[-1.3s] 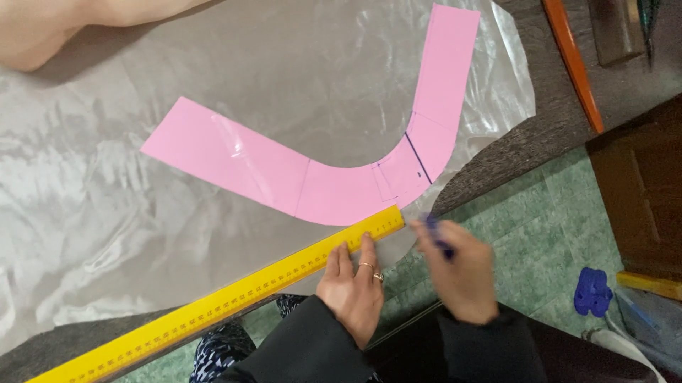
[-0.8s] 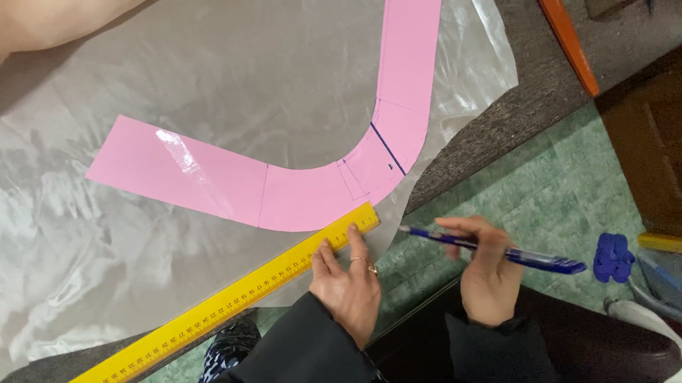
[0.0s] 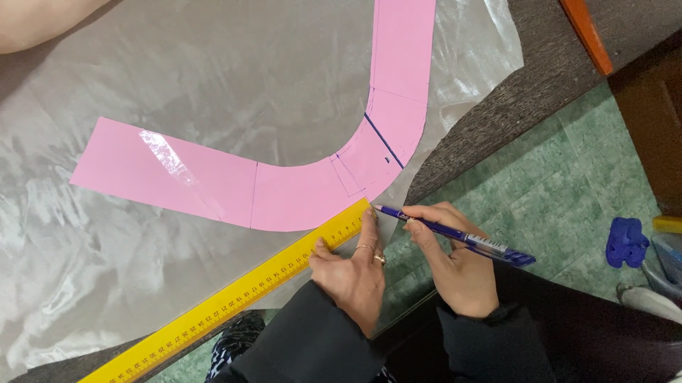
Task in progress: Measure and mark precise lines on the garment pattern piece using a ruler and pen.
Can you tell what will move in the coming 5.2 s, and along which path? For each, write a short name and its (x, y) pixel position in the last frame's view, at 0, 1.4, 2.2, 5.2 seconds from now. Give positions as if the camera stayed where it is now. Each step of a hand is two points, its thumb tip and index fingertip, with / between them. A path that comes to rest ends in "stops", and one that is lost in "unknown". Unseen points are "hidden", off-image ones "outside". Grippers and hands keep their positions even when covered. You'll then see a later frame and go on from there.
yellow ruler: (224, 304) (223, 302) (222, 303) (226, 290)
blue ballpoint pen: (455, 235) (456, 229) (458, 229) (426, 184)
left hand: (311, 253)/(355, 225) (313, 258)/(369, 227) (314, 260)/(368, 226) outside
right hand: (413, 224)/(400, 214) (414, 220)/(400, 217) (412, 219)/(399, 216) (429, 197)/(431, 189)

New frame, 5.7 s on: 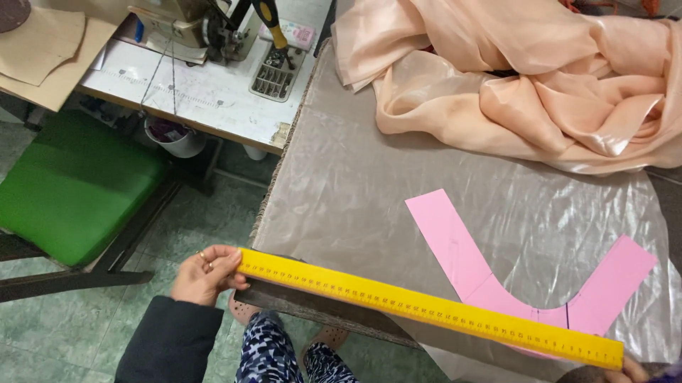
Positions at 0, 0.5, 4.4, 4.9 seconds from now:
yellow ruler: (426, 309) (439, 254) (395, 187) (402, 190)
left hand: (239, 256)/(239, 253) (267, 199)/(262, 201) (292, 171)/(287, 167) (293, 172)/(286, 169)

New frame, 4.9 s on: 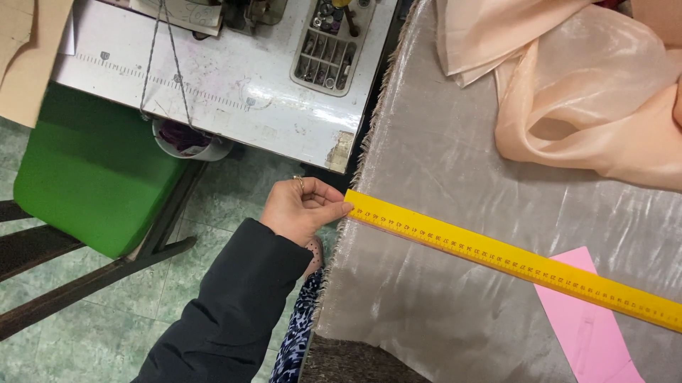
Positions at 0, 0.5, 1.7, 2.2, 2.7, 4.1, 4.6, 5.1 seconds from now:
yellow ruler: (522, 264) (512, 264) (517, 263) outside (501, 266) (471, 239) stops
left hand: (353, 210)/(342, 201) (344, 209)/(334, 207) (346, 212)/(336, 205) (505, 249)/(495, 240) (331, 215)/(320, 203) (578, 318)/(609, 302) (583, 321)/(618, 305) (589, 322)/(621, 305)

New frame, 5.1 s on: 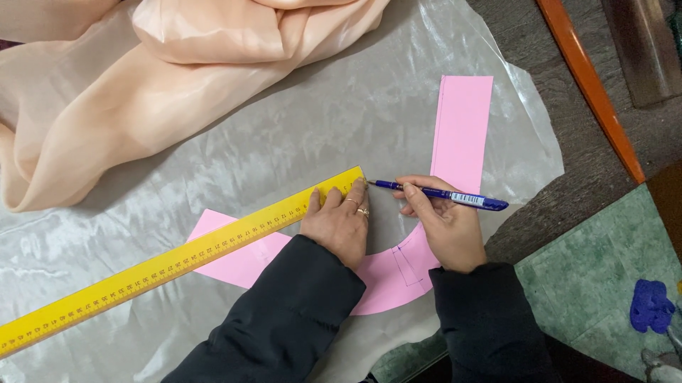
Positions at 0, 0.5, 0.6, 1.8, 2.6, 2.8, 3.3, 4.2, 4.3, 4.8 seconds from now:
yellow ruler: (173, 264) (174, 263) (174, 262) (180, 250) (191, 243) (192, 242) (178, 215) (389, 297) (401, 302) (405, 297)
blue ballpoint pen: (438, 194) (434, 192) (437, 191) (541, 345) (545, 365) (545, 367) (554, 382) outside outside outside
left hand: (350, 227)/(365, 192) (350, 228)/(364, 193) (349, 228)/(364, 193) (181, 265)/(168, 244) (188, 259)/(175, 233) (188, 259)/(178, 239) (148, 236)/(139, 235) (339, 246)/(324, 226) (340, 232)/(326, 190) (358, 235)/(355, 191)
right hand: (406, 187)/(398, 179) (403, 186)/(396, 178) (405, 186)/(397, 179) (518, 319)/(503, 298) (520, 334)/(506, 316) (520, 336)/(507, 317) (528, 350)/(514, 326) (422, 378)/(446, 361) (427, 375)/(451, 360) (428, 376)/(452, 360)

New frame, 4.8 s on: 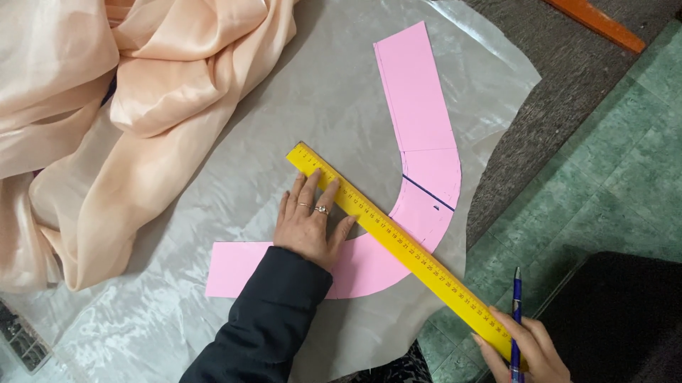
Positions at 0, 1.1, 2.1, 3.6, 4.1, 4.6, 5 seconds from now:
blue ballpoint pen: (516, 332) (519, 328) (517, 339) (516, 328) (517, 329) (546, 329) (471, 216)
left hand: (354, 220)/(337, 180) (351, 219)/(342, 185) (350, 217)/(341, 185) (350, 217)/(342, 185) (351, 218)/(343, 185) (358, 221)/(345, 184) (385, 249)/(374, 204)
right hand: (478, 334)/(493, 310) (482, 328)/(487, 322) (478, 334)/(494, 311) (479, 329)/(493, 305) (479, 331)/(493, 306) (513, 333)/(519, 299) (447, 209)/(429, 199)

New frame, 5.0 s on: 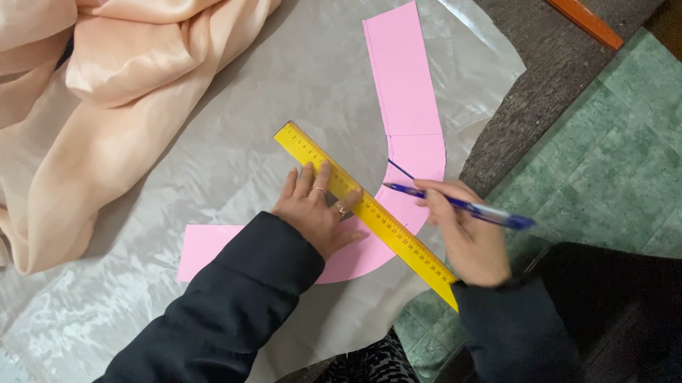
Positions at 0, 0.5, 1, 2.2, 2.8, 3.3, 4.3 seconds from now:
blue ballpoint pen: (458, 204) (414, 179) (413, 175) (429, 183) (403, 169) (469, 203) (496, 262)
left hand: (369, 237)/(359, 191) (364, 243)/(367, 200) (364, 239)/(370, 202) (368, 247)/(370, 209) (367, 246)/(371, 208) (364, 245)/(372, 206) (394, 287)/(410, 233)
right hand: (435, 197)/(417, 186) (386, 176)/(375, 171) (385, 174)/(376, 173) (395, 180)/(389, 188) (376, 168)/(369, 169) (433, 192)/(420, 202) (465, 247)/(450, 244)

